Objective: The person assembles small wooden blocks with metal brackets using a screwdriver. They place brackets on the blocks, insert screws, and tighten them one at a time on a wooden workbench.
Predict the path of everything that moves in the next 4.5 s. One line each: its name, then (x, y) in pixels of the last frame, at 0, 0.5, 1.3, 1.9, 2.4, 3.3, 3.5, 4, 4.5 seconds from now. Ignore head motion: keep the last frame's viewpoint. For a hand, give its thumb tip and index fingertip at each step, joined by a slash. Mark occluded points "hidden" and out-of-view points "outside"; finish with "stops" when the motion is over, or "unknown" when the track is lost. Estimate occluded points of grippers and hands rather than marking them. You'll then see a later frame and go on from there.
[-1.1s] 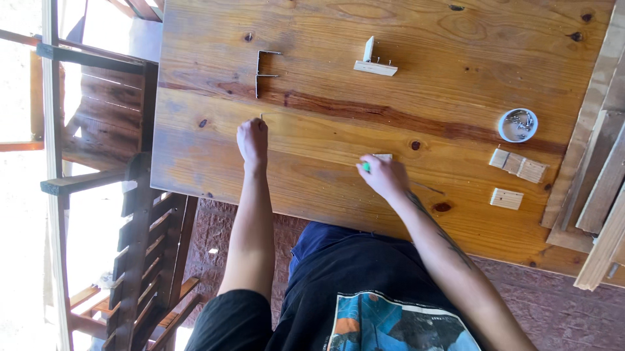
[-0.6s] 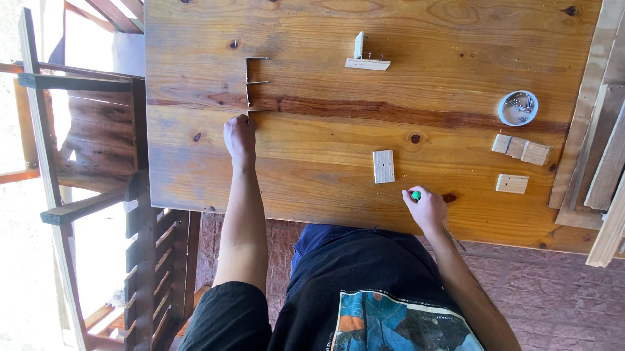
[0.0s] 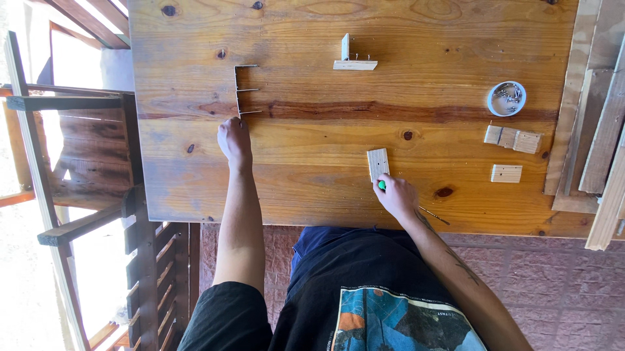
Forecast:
green-handled screwdriver: (382, 184) (392, 183) (384, 174) (521, 181) (524, 185) (473, 187) (456, 172) (408, 172) (441, 150)
flat wooden block with holes: (378, 164) (378, 163) (386, 163) (525, 182) (530, 180) (526, 177) stops
wooden block assembly with bracket and screws: (352, 59) (352, 59) (352, 59) (352, 59) (352, 59) (379, 145) (377, 168) (376, 162) (383, 160)
left hand: (240, 122)/(241, 129) (237, 123)/(239, 129) (354, 176)/(356, 146) (423, 199)/(447, 188) (374, 115)/(384, 88) (380, 152)/(382, 142) (372, 173)/(378, 168) (381, 178)/(384, 175) (389, 184)/(391, 166)
right hand: (375, 181)/(378, 185) (386, 179)/(391, 182) (378, 181)/(392, 167) (523, 195)/(520, 173) (516, 191)/(528, 169) (460, 187)/(469, 178) (447, 177)/(450, 166) (390, 172)/(392, 176) (432, 153)/(439, 148)

